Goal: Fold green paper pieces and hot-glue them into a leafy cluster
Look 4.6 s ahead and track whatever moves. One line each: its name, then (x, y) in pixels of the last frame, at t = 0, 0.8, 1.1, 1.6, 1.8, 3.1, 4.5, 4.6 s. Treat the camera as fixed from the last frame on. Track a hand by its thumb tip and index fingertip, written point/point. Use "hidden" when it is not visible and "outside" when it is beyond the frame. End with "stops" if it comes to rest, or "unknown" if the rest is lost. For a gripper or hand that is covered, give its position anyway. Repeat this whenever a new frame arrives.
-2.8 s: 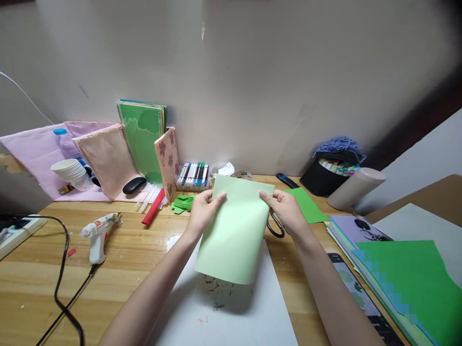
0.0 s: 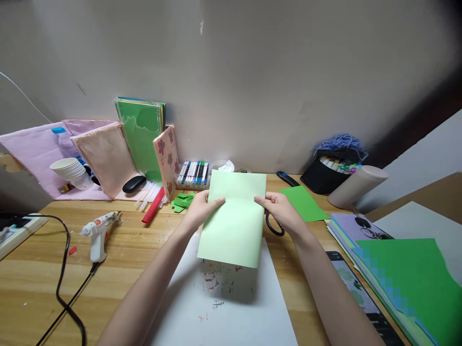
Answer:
light green paper sheet: (233, 218) (237, 207) (234, 204) (239, 200) (236, 196) (227, 192) (226, 181) (226, 181)
left hand: (228, 199)/(224, 198) (228, 199)/(226, 200) (227, 196)/(224, 195) (229, 199)/(227, 198) (228, 197)/(225, 195) (215, 195)/(215, 196) stops
right hand: (253, 197)/(255, 206) (256, 196)/(256, 205) (255, 199)/(252, 206) (258, 195)/(256, 203) (255, 199)/(254, 207) (242, 205)/(242, 214) (242, 213)/(236, 217) (242, 214)/(238, 220)

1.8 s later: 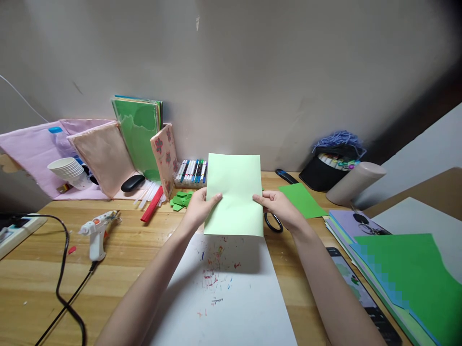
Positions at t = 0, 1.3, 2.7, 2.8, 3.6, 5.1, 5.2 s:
light green paper sheet: (234, 194) (226, 190) (224, 179) (224, 179) (232, 225) (221, 222) (229, 222)
left hand: (225, 194)/(223, 193) (213, 193)/(213, 194) (211, 192)/(212, 192) (211, 192)/(211, 193) (222, 252)/(219, 254) (216, 258)/(210, 272) (222, 263)/(220, 272)
right hand: (253, 196)/(252, 204) (240, 203)/(240, 212) (240, 211)/(234, 214) (240, 212)/(236, 217) (234, 260)/(237, 263) (271, 239)/(270, 239) (250, 255)/(248, 253)

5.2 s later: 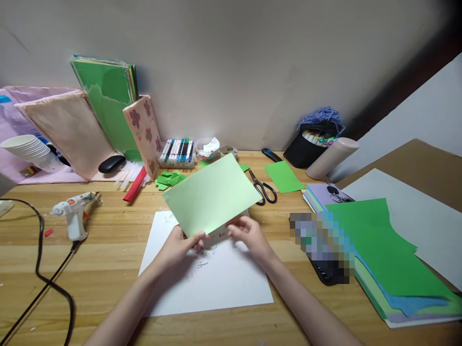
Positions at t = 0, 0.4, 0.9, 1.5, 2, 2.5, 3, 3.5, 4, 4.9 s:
light green paper sheet: (212, 196) (227, 202) (214, 200) (213, 199) (236, 207) (228, 203) (215, 210) (233, 217) (236, 218) (234, 213)
green paper leaf cutout: hidden hidden hidden hidden hidden hidden hidden (174, 181) (214, 192) (229, 219)
left hand: (205, 233)/(204, 241) (213, 238)/(212, 249) (205, 233)/(201, 245) (204, 234)/(200, 248) (214, 241)/(210, 244) (211, 237)/(206, 247) (209, 243)/(205, 250) (177, 182)/(174, 171) (213, 193)/(210, 197) (231, 218)/(227, 227)
right hand: (231, 224)/(231, 223) (217, 239)/(214, 242) (251, 214)/(254, 216) (243, 215)/(247, 212) (222, 241)/(215, 231) (231, 230)/(231, 235) (258, 210)/(257, 211) (243, 226)/(243, 222) (243, 216)/(239, 216) (235, 221)/(236, 224)

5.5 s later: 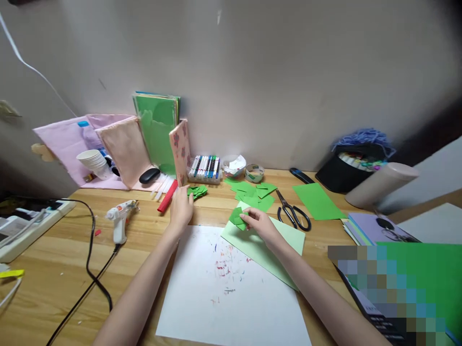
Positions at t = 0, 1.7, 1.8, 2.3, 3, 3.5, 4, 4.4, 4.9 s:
light green paper sheet: (266, 246) (267, 250) (275, 272) (266, 284) (268, 237) (276, 241) (287, 289) (274, 303) (248, 294)
left hand: (194, 194)/(194, 187) (279, 306)/(288, 276) (267, 250)/(271, 231) (254, 239)/(255, 242) (274, 271)/(275, 237) (242, 218)/(242, 213) (275, 244)/(260, 225) (230, 224)/(222, 215) (217, 246)/(218, 231)
right hand: (240, 214)/(242, 218) (292, 243)/(295, 248) (289, 247)/(286, 247) (276, 244)/(272, 241) (284, 250)/(285, 255) (289, 246)/(285, 251) (267, 258)/(263, 250) (253, 251)/(257, 265) (248, 246)/(248, 255)

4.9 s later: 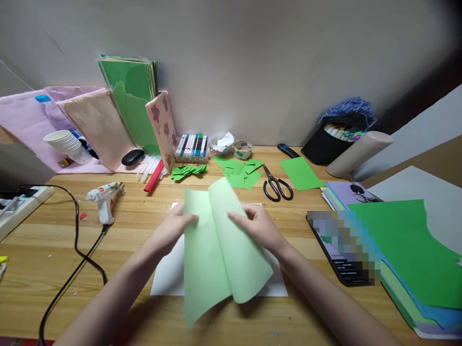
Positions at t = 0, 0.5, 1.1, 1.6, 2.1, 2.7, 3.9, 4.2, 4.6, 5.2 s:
light green paper sheet: (222, 248) (223, 243) (227, 246) (227, 247) (226, 230) (223, 221) (224, 221) (226, 214) (229, 216) (246, 212)
left hand: (201, 216)/(204, 204) (207, 213)/(215, 202) (217, 212)/(220, 200) (216, 213)/(220, 200) (215, 208)/(217, 196) unknown
right hand: (230, 213)/(231, 222) (259, 214)/(267, 225) (265, 216)/(275, 228) (265, 224)/(272, 238) (257, 205)/(262, 214) (256, 203)/(264, 216) (261, 221)/(261, 221) (260, 212)/(260, 212) (262, 220)/(263, 218) (263, 218)/(264, 215)

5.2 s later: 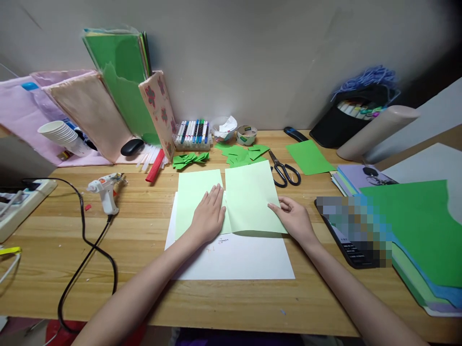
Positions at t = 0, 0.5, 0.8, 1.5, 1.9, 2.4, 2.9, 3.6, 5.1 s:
light green paper sheet: (251, 199) (256, 199) (258, 201) (265, 204) (275, 204) (261, 212) (266, 180) (259, 183) (256, 221)
right hand: (269, 204)/(270, 201) (273, 211)/(274, 206) (274, 217)/(275, 208) (280, 228)/(282, 216) (290, 231)/(293, 220) (289, 210)/(279, 201) (286, 186)/(285, 185) (287, 192)/(282, 175) (260, 203)/(259, 202)

